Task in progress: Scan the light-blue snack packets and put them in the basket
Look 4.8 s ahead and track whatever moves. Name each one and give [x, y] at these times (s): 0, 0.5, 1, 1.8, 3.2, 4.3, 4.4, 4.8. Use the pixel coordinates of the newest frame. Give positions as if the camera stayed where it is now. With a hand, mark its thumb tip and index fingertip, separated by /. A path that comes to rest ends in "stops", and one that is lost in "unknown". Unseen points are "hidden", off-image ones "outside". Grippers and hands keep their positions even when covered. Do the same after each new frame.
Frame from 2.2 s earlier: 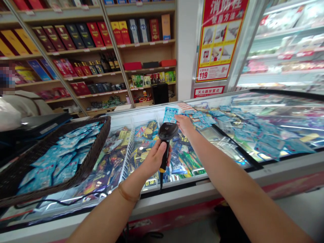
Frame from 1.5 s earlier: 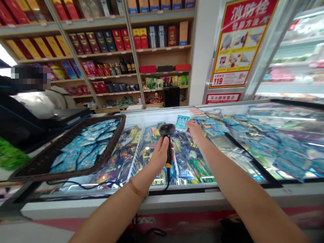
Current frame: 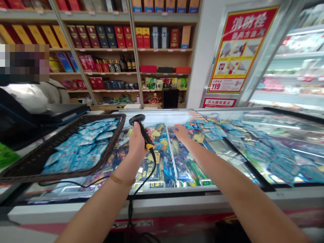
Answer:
black and yellow barcode scanner: [142, 130] [159, 137] [163, 139] [175, 144] [179, 145] [153, 132] [137, 128] [71, 136]
light-blue snack packet: [193, 126] [191, 125] [186, 121] [184, 119] [183, 122] [168, 133] [158, 132] [100, 136]
left hand: [136, 119]/[144, 127] [159, 131]/[161, 138] [164, 132]/[166, 141] [177, 141]/[178, 150] [182, 147]/[179, 150] [153, 124]/[157, 135] [134, 118]/[141, 129] [58, 125]/[75, 129]
right hand: [174, 130]/[173, 127] [186, 126]/[193, 122] [188, 115]/[188, 120] [185, 119]/[186, 121] [183, 119]/[184, 120] [168, 128]/[172, 129] [160, 128]/[164, 129] [110, 130]/[113, 131]

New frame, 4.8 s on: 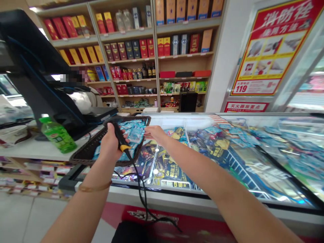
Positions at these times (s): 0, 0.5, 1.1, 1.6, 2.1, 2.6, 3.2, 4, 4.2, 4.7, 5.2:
black and yellow barcode scanner: [117, 132] [153, 130] [190, 141] [192, 143] [196, 143] [205, 146] [208, 146] [177, 133] [150, 130] [116, 134] [179, 133]
light-blue snack packet: hidden [214, 130] [212, 130] [204, 138] [211, 129] [211, 125] [210, 125] [192, 132] [172, 128] hidden hidden
left hand: [110, 122]/[120, 126] [150, 120]/[156, 129] [191, 134]/[192, 143] [195, 138]/[194, 145] [198, 140]/[196, 147] [211, 146]/[205, 153] [214, 148]/[208, 154] [176, 125]/[179, 135] [146, 118]/[152, 127] [110, 125]/[119, 130] [177, 122]/[181, 132]
right hand: [141, 129]/[144, 130] [176, 134]/[176, 132] [203, 133]/[205, 135] [199, 144]/[203, 135] [205, 129]/[208, 127] [207, 123]/[209, 125] [207, 122]/[206, 124] [190, 128]/[193, 130] [170, 125]/[174, 127] [147, 129]/[149, 128] [210, 135]/[211, 129]

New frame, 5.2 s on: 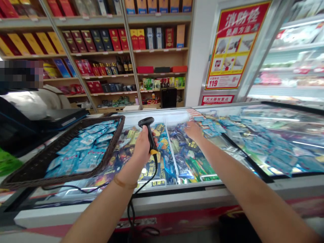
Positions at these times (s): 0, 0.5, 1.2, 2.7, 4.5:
black and yellow barcode scanner: [149, 132] [167, 136] [174, 139] [183, 141] [165, 138]
light-blue snack packet: hidden [185, 136] hidden [188, 123] hidden
left hand: [145, 121]/[151, 130] [167, 128]/[169, 136] [176, 134]/[175, 142] [187, 141]/[183, 148] [166, 131]/[167, 140]
right hand: [185, 129]/[186, 124] [182, 138]/[182, 133] unknown

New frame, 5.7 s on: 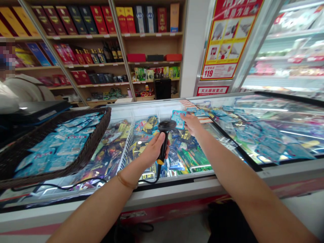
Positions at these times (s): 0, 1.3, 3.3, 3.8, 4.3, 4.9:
black and yellow barcode scanner: [165, 134] [157, 130] [149, 127] [149, 129] [153, 129] [158, 132]
light-blue snack packet: hidden hidden hidden [186, 120] [170, 115] [171, 116]
left hand: [166, 131]/[167, 141] [157, 124]/[158, 135] [148, 123]/[151, 131] [151, 121]/[151, 131] [153, 124]/[156, 133] [158, 128]/[161, 135]

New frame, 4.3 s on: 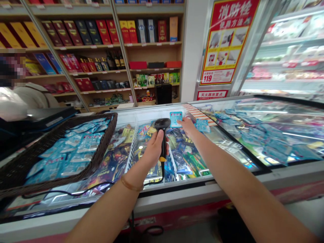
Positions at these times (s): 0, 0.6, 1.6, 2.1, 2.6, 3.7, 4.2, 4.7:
black and yellow barcode scanner: [163, 133] [168, 136] [174, 138] [127, 125] [52, 138] [166, 135] [165, 135] [170, 137]
light-blue snack packet: [176, 119] [176, 121] [177, 117] [158, 123] [95, 132] hidden hidden hidden
light-blue snack packet: [202, 126] [202, 126] [202, 126] [202, 126] [202, 126] hidden hidden [184, 126]
left hand: [164, 128]/[165, 137] [169, 132]/[169, 139] [176, 137]/[175, 145] [123, 114]/[130, 125] [34, 126]/[54, 133] [166, 127]/[167, 137] [167, 127]/[167, 137] [172, 130]/[172, 140]
right hand: [174, 120]/[176, 120] [176, 116]/[178, 118] [178, 112]/[178, 115] [158, 120]/[163, 124] [99, 124]/[103, 124] unknown

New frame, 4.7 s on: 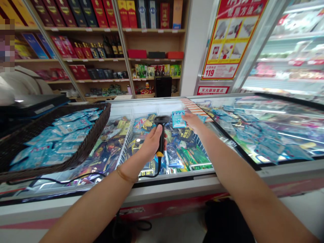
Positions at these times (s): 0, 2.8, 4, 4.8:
black and yellow barcode scanner: [162, 130] [139, 116] [160, 130] [171, 131]
left hand: [164, 122]/[164, 133] [136, 106]/[142, 116] [164, 124]/[163, 133] [174, 131]/[171, 139]
right hand: [177, 114]/[178, 117] [182, 118]/[184, 114] unknown

